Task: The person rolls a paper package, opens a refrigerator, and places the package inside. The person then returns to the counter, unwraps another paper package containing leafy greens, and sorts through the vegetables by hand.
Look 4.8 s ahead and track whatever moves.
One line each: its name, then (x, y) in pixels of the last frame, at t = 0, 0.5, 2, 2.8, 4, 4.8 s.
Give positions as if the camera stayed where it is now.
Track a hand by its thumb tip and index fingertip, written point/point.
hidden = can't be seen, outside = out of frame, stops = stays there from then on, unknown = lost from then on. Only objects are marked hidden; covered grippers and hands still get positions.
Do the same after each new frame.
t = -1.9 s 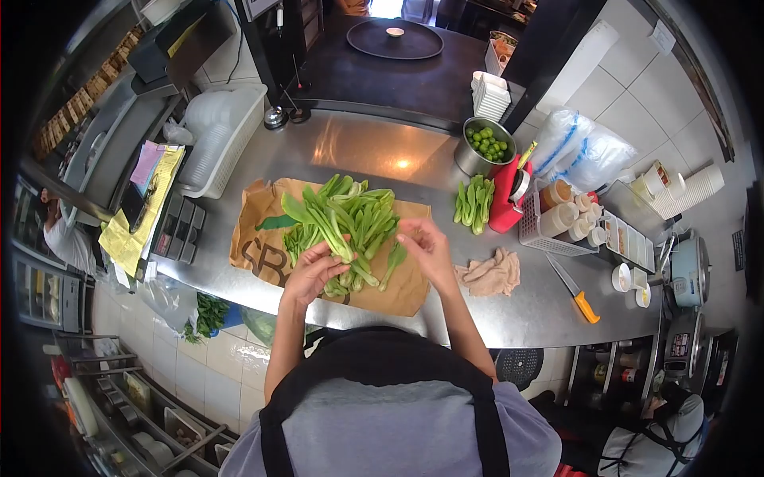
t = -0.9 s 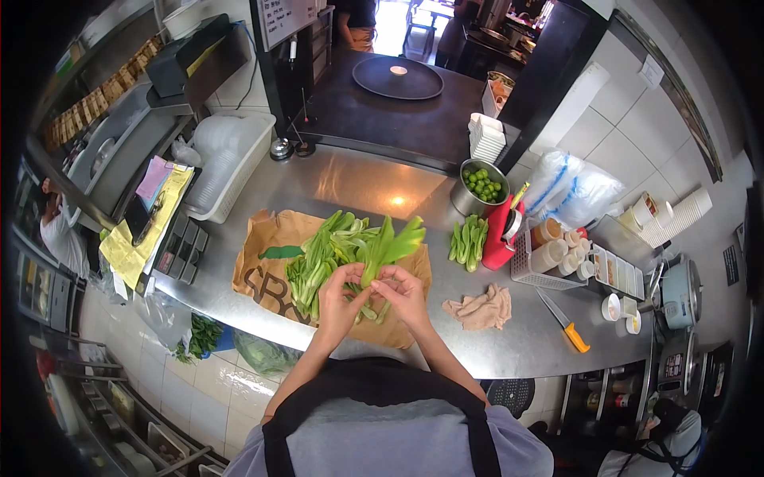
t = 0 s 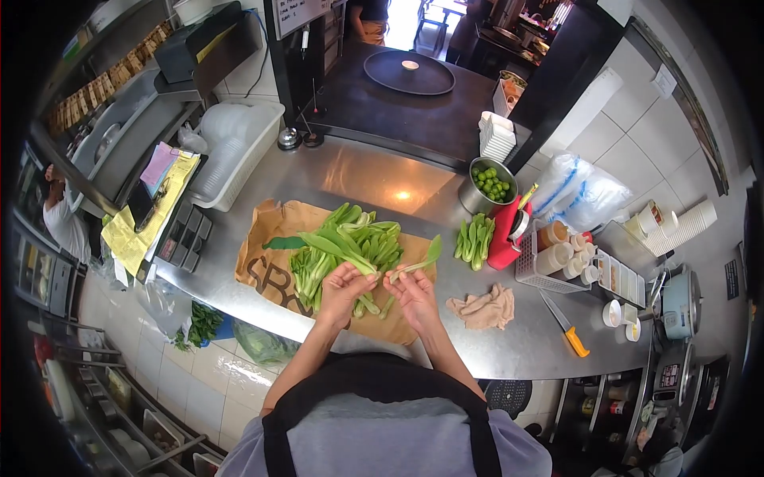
bok choy head: (343, 250) (361, 254) hidden hidden hidden hidden
single bok choy leaf: (427, 256) (399, 262) (399, 265) hidden hidden hidden
left hand: (370, 278)/(368, 264) (361, 294)/(366, 277) (373, 286)/(373, 281) (355, 285)/(358, 277) (375, 278)/(375, 274) (387, 286)/(382, 270)
right hand: (403, 276)/(397, 268) (407, 294)/(405, 290) (408, 292)/(410, 281) (405, 263)/(400, 255) (395, 274)/(396, 269) (400, 274)/(395, 270)

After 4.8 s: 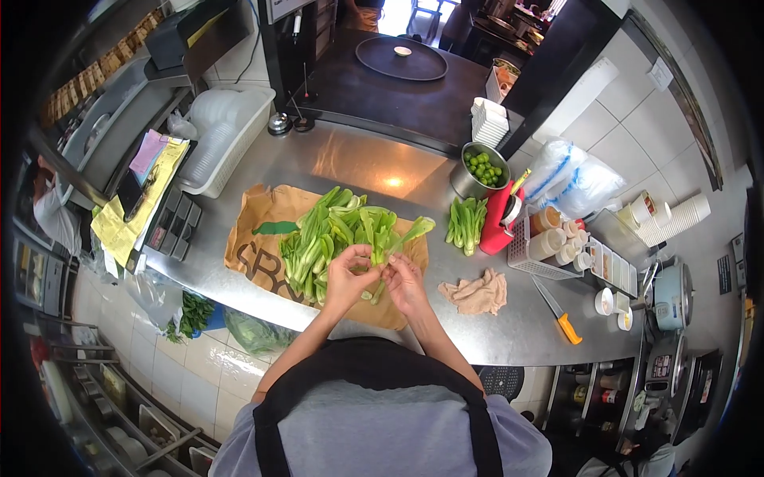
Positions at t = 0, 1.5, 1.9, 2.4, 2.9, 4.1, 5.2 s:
bok choy head: (378, 236) (374, 237) (363, 239) (358, 235) (356, 233) (370, 244) (372, 249)
single bok choy leaf: hidden hidden (391, 240) (407, 238) (392, 244) hidden hidden
left hand: (379, 268)/(373, 253) (375, 263)/(369, 249) (371, 264)/(369, 255) (367, 256)/(364, 247) (357, 253)/(358, 239) (368, 269)/(364, 260) (379, 261)/(379, 247)

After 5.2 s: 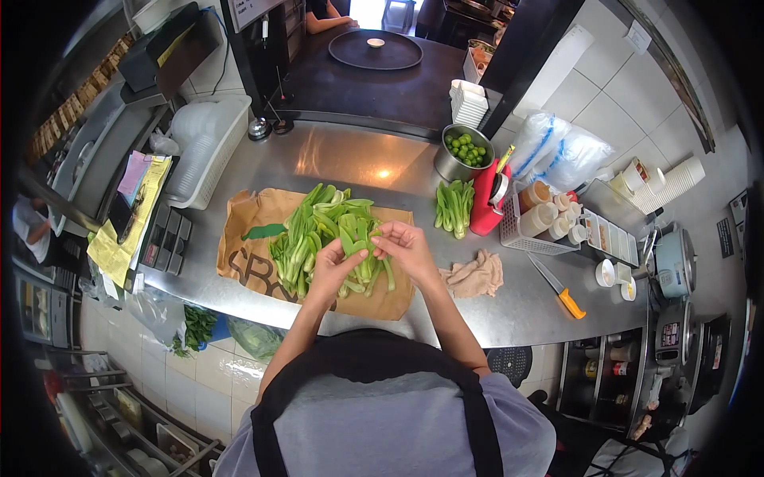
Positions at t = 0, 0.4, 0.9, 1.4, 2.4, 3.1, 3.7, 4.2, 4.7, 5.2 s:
bok choy head: (355, 241) (351, 243) (346, 244) (346, 248) (454, 191) (455, 207) stops
small bok choy head: hidden hidden hidden hidden hidden hidden hidden (369, 246) (382, 243) (471, 198)
left hand: (363, 253)/(363, 239) (359, 252)/(361, 244) (352, 249)/(354, 245) (355, 258)/(354, 247) (347, 251)/(338, 228) (339, 268)/(342, 257) (359, 261)/(360, 261) (350, 266)/(351, 261) (371, 268)/(371, 261) (346, 265)/(346, 260)
right hand: (375, 240)/(373, 236) (367, 248)/(367, 245) (362, 250)/(363, 245) (368, 256)/(364, 250) (446, 211)/(460, 203) (374, 258)/(376, 253) (389, 267)/(390, 260) (371, 265)/(381, 261) (390, 261)/(383, 260) (470, 216)/(478, 213)

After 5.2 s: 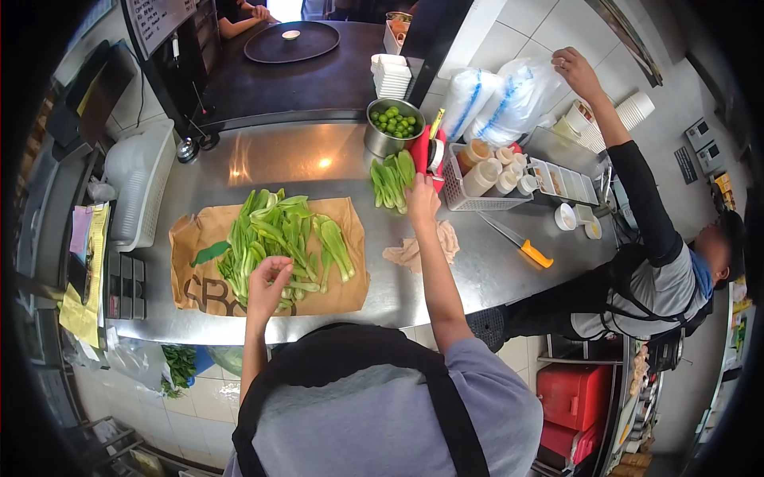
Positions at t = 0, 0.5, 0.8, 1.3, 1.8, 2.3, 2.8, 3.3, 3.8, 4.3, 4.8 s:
bok choy head: hidden hidden hidden hidden hidden hidden hidden (292, 263) (303, 233) (287, 243) (278, 252)
left hand: (290, 268)/(290, 263) (279, 279)/(280, 271) (278, 289)/(274, 276) (272, 286)/(266, 274) (283, 282)/(279, 271) (274, 296)/(274, 286) (275, 308)/(276, 298) (270, 292)/(269, 264) (312, 270)/(311, 260) (303, 271)/(296, 265) (294, 268)/(291, 260)
right hand: (409, 188)/(416, 184) (306, 260)/(307, 241) (310, 265)/(308, 244) (320, 263)/(316, 250) (322, 250)/(320, 232) (318, 243)/(326, 242) (291, 293)/(284, 276) (324, 270)/(314, 254) (330, 270)/(325, 248) (317, 265)/(316, 257) (311, 259)/(311, 254)

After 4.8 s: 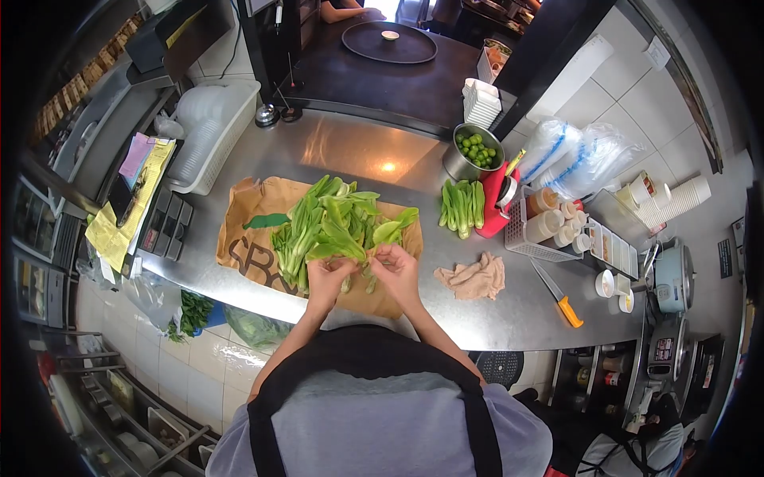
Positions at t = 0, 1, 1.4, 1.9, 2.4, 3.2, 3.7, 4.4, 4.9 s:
bok choy head: (341, 242) (341, 254) (349, 253) (358, 245) (358, 234) (340, 243) (336, 241) (470, 193) (467, 204)
yellow-tinged bok choy leaf: hidden hidden hidden hidden (370, 216) (411, 235) (382, 244) hidden hidden
left hand: (353, 262)/(351, 254) (357, 273)/(360, 262) (362, 270)/(361, 259) (364, 268)/(354, 267) (361, 261)/(357, 258) (354, 258)/(356, 251) (350, 255)/(348, 260) (335, 256)/(334, 246) (327, 270)/(319, 263)
right hand: (372, 258)/(374, 254) (378, 264)/(372, 260) (381, 253)/(378, 257) (383, 267)/(389, 247) (375, 267)/(374, 256) (379, 258)/(375, 253) (380, 272)/(380, 268) (467, 211)/(475, 209) (388, 243)/(392, 232)

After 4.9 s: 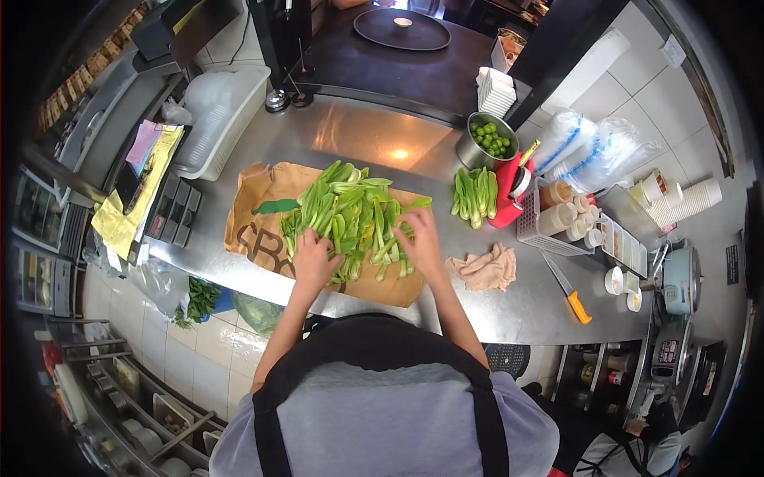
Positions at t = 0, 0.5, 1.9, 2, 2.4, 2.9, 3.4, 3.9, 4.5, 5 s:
bok choy head: hidden (374, 232) (384, 224) (384, 225) (408, 237) (400, 230) hidden hidden hidden hidden
slender bok choy head: hidden hidden hidden hidden (307, 212) (315, 211) (365, 212) (355, 219) stops
small yellowed bok choy leaf: hidden hidden (332, 244) (329, 242) (286, 222) hidden hidden hidden hidden hidden
left hand: (337, 257)/(329, 250) (323, 247)/(314, 239) (364, 252)/(362, 241) (366, 254)/(365, 242) (316, 243)/(307, 236) (304, 232)/(301, 230) (346, 242)/(357, 239) (361, 244)/(372, 235) (362, 245)/(369, 230) (363, 245)/(365, 236)
right hand: (400, 231)/(404, 219) (377, 255)/(368, 244) (387, 243)/(385, 240) (387, 243)/(387, 241) (415, 253)/(419, 247) (395, 245)/(399, 230) (363, 254)/(368, 234) (374, 251)/(381, 234) (379, 248)/(381, 237) (381, 246)/(380, 236)

